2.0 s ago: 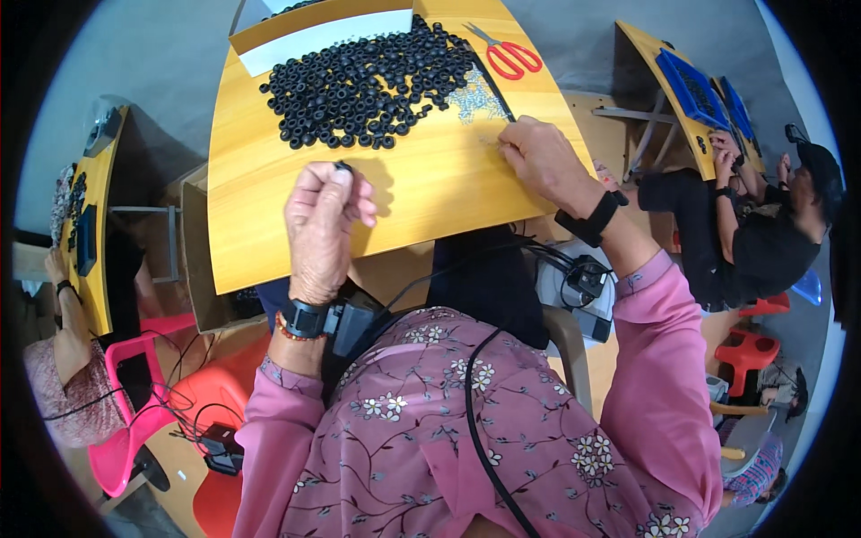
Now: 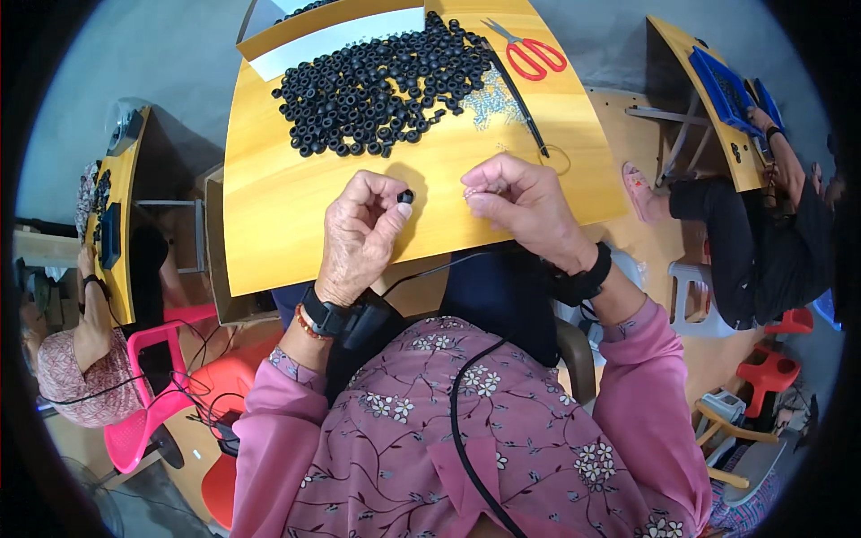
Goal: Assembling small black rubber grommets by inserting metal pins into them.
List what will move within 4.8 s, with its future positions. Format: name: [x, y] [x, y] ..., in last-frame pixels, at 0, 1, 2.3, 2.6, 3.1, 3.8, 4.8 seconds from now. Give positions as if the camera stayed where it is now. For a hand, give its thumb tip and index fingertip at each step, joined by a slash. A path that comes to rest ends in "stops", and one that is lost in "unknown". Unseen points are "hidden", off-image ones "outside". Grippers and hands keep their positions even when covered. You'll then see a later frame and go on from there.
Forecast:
black rubber grommet: [405, 198] [389, 194] [382, 190] [383, 191] [386, 191] [384, 191] [387, 199]
small metal pin: [467, 192] [395, 194] [384, 189] [384, 190] [386, 188] hidden hidden
left hand: [406, 204]/[401, 192] [393, 201]/[385, 189] [387, 196]/[379, 184] [389, 198]/[381, 183] [392, 199]/[383, 182] [393, 197]/[381, 185] [381, 199]/[382, 188]
right hand: [474, 198]/[470, 190] [407, 188]/[393, 184] [418, 170]/[425, 162] [421, 172]/[420, 163] [402, 164]/[398, 167] [393, 177]/[392, 174] [396, 192]/[391, 187]

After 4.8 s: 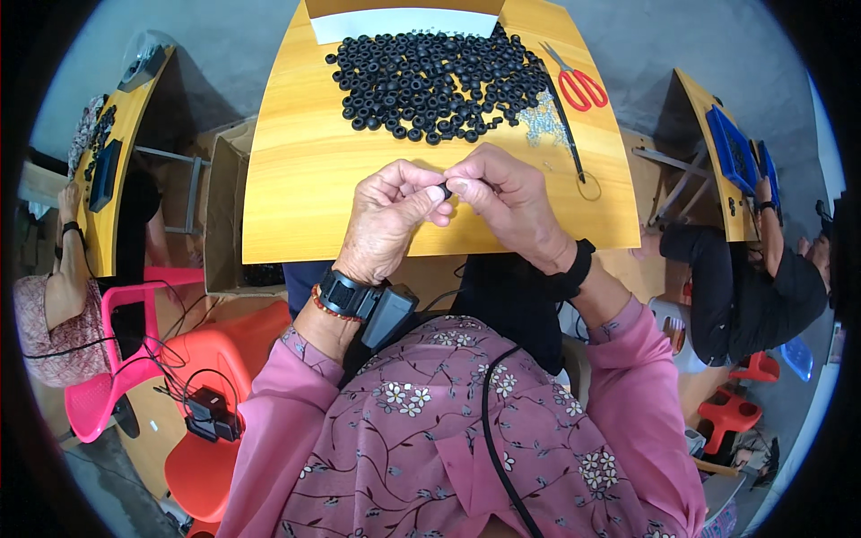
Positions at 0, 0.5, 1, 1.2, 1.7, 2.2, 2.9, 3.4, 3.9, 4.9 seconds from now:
left hand: [438, 190]/[441, 179] [442, 191]/[445, 184] [446, 197]/[451, 188] [444, 196]/[449, 187] [442, 193]/[452, 186] [435, 193]/[441, 187] [438, 189]/[450, 193] stops
right hand: [456, 186]/[451, 180] [456, 187]/[453, 181] [464, 198]/[465, 190] [466, 206]/[465, 191] [457, 211]/[462, 195] [450, 217]/[448, 178] [454, 214]/[464, 188] [449, 218]/[459, 197] [447, 213]/[456, 192] [445, 218]/[469, 200]

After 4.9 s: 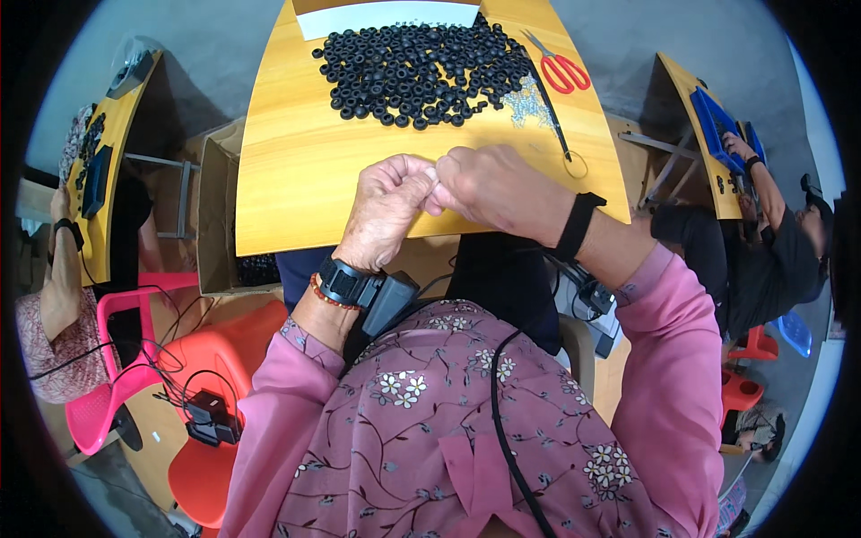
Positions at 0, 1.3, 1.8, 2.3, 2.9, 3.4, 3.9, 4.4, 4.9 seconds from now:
black rubber grommet: [420, 124] [420, 124] [422, 125] [420, 168] [412, 161] [427, 168] [427, 169] [429, 175] [429, 177]
small metal pin: hidden hidden [517, 174] [516, 177] [500, 178] [441, 162] [432, 167] stops
left hand: [432, 173]/[441, 180] [203, 174]/[191, 167] [403, 152]/[421, 120] [416, 179]/[416, 164] [412, 172]/[413, 157] [434, 177]/[422, 160] [436, 177]/[421, 164] [436, 182]/[426, 167] [438, 183]/[428, 171]
right hand: [436, 200]/[459, 182] [522, 169]/[528, 170] [522, 177]/[530, 176] [522, 180]/[528, 178] [507, 185]/[507, 183] [450, 162]/[444, 154] [445, 171]/[439, 164] [451, 172]/[434, 162] [446, 178]/[437, 171]

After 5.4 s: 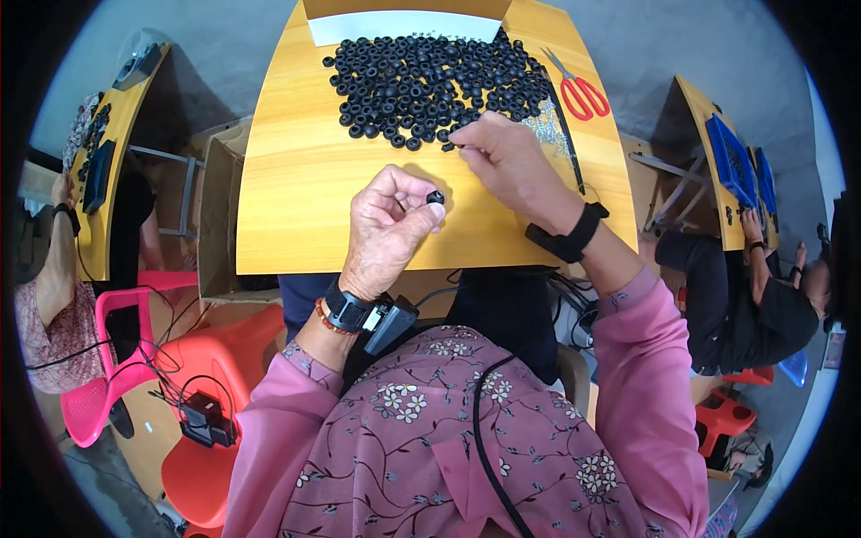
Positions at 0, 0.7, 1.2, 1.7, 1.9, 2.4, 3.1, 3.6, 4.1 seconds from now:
small black plug: [448, 147] [461, 175] [475, 184] [470, 186] [469, 186] [449, 189] [444, 190] hidden hidden
right hand: [470, 150]/[464, 144] [468, 179]/[461, 168] [482, 186]/[469, 174] [481, 186]/[471, 179] [482, 185]/[470, 176] [462, 191]/[450, 180] [458, 193]/[449, 186] [460, 203]/[443, 196] [457, 197]/[438, 190]

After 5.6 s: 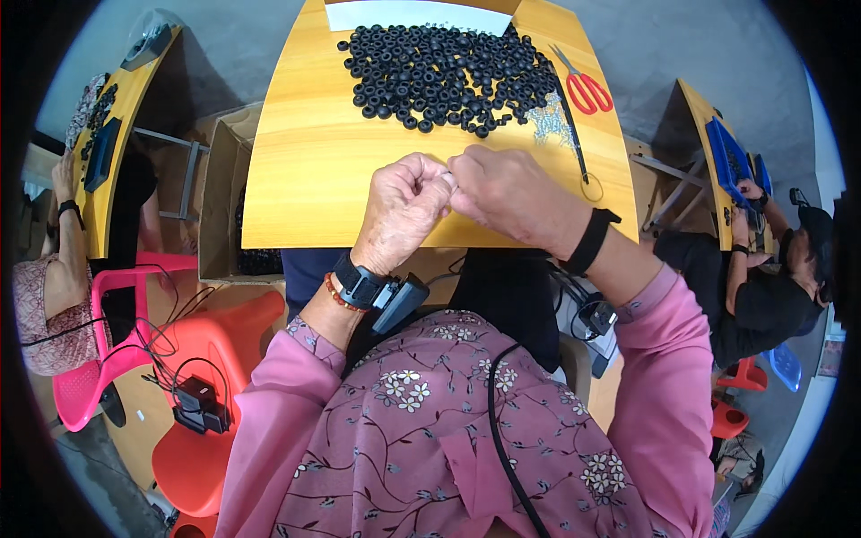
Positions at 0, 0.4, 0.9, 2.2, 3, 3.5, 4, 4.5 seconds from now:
right hand: [455, 196]/[469, 182] [467, 181]/[470, 175] [467, 176]/[474, 173] [475, 180]/[482, 173] [478, 186]/[485, 182] [472, 195]/[482, 183] [454, 196]/[472, 174] [454, 198]/[466, 179]

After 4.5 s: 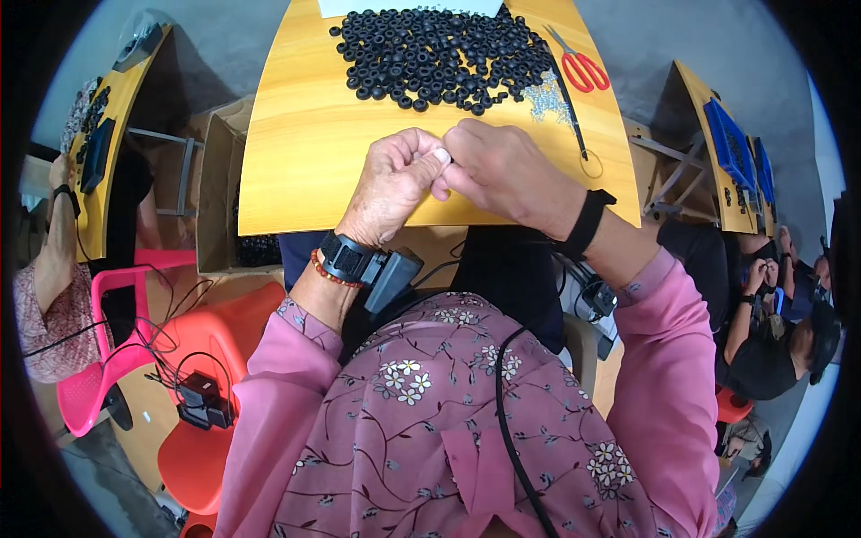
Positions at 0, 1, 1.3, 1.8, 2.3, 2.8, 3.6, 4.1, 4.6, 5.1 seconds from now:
right hand: [451, 176]/[462, 157] [463, 139]/[451, 142] [466, 142]/[449, 137] [464, 140]/[453, 136] [463, 138]/[456, 135] [460, 138]/[454, 139] [462, 145]/[455, 142] [462, 148]/[455, 145] [458, 161]/[450, 131] [454, 173]/[473, 153]

